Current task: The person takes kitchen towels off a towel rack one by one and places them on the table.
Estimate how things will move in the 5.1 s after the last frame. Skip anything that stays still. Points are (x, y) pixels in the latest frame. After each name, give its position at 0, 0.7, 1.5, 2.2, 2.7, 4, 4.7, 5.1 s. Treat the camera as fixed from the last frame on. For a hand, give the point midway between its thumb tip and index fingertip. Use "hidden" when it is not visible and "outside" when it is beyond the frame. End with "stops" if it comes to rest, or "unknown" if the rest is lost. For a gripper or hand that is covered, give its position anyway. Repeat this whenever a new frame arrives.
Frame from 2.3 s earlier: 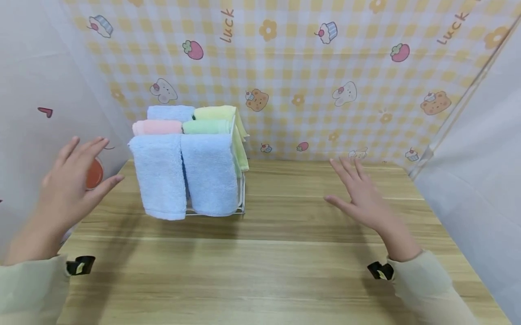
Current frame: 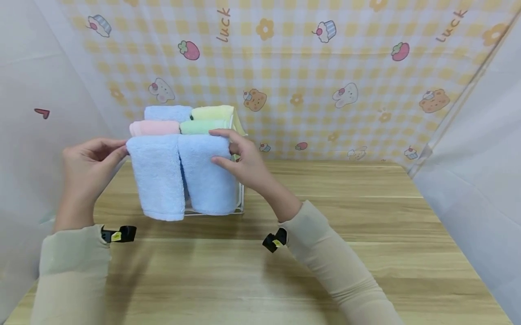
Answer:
light blue towel: (208, 174) (210, 170) (209, 146) (232, 116) (272, 106) (276, 171) (272, 182) (271, 182)
right hand: (206, 146) (208, 145) (218, 124) (255, 99) (297, 92) (279, 150) (273, 159) (272, 159)

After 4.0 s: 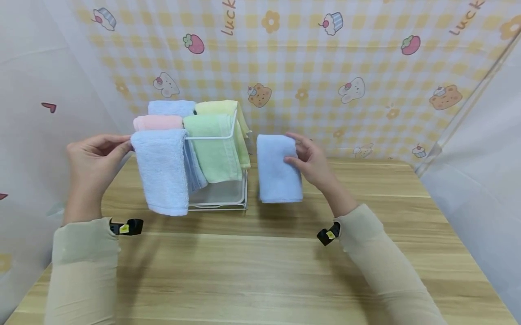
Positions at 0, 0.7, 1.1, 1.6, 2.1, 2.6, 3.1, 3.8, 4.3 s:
light blue towel: (278, 168) (273, 179) (273, 178) (271, 179) (271, 179) (271, 181) stops
right hand: (283, 146) (277, 155) (277, 155) (277, 159) (278, 158) (283, 156) (276, 153) (247, 150) (210, 153)

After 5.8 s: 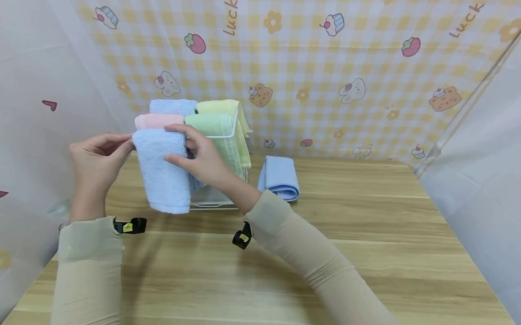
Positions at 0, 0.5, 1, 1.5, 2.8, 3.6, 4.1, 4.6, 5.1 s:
fluffy light blue towel: (164, 171) (173, 170) (183, 169) (197, 163) (213, 142) (231, 124) (247, 118) (264, 114) (290, 124)
right hand: (160, 142) (169, 144) (182, 143) (200, 139) (226, 123) (251, 111) (272, 106) (293, 103) (316, 111)

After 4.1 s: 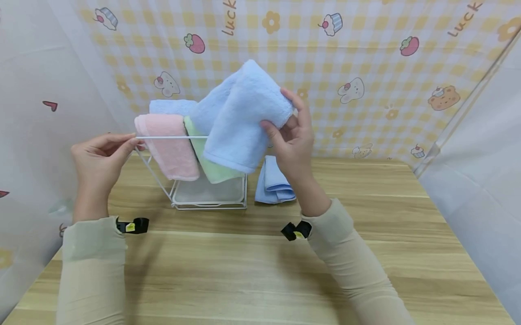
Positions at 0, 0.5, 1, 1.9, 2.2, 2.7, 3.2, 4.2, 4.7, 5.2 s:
fluffy light blue towel: (245, 117) (263, 113) (290, 123) (328, 168) (327, 182) (320, 184) (315, 181) (312, 181) (311, 183) (319, 163)
right hand: (270, 106) (291, 103) (313, 111) (340, 146) (332, 156) (322, 159) (319, 158) (316, 166) (317, 174) (319, 167)

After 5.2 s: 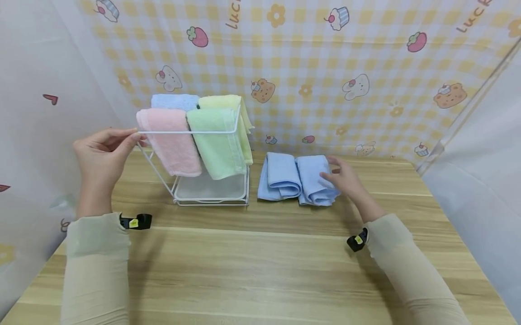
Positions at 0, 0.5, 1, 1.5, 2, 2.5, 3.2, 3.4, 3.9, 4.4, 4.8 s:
light green towel: (217, 144) (217, 144) (217, 144) (217, 144) (216, 144) (217, 146) (218, 143) (217, 140) (216, 131) (218, 119) (222, 110)
right hand: (322, 165) (304, 145) (266, 122) (225, 106) (213, 113) (212, 117) (213, 112) (213, 109) (218, 99) (227, 88) (238, 80)

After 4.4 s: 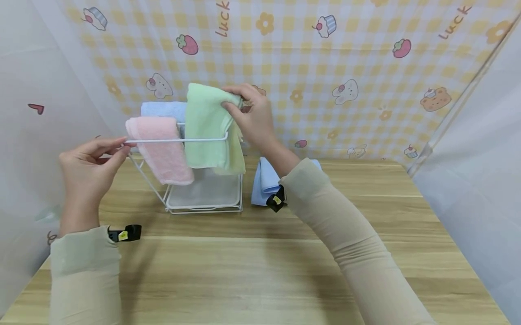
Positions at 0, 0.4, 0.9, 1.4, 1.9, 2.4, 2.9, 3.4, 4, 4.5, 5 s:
light green towel: (209, 125) (213, 116) (221, 102) (245, 85) (284, 98) (313, 126) (337, 157) (356, 182) (359, 197) (353, 190) (348, 186)
right hand: (217, 94) (228, 87) (245, 80) (279, 67) (309, 75) (332, 99) (356, 129) (370, 155) (368, 169) (359, 161) (349, 155)

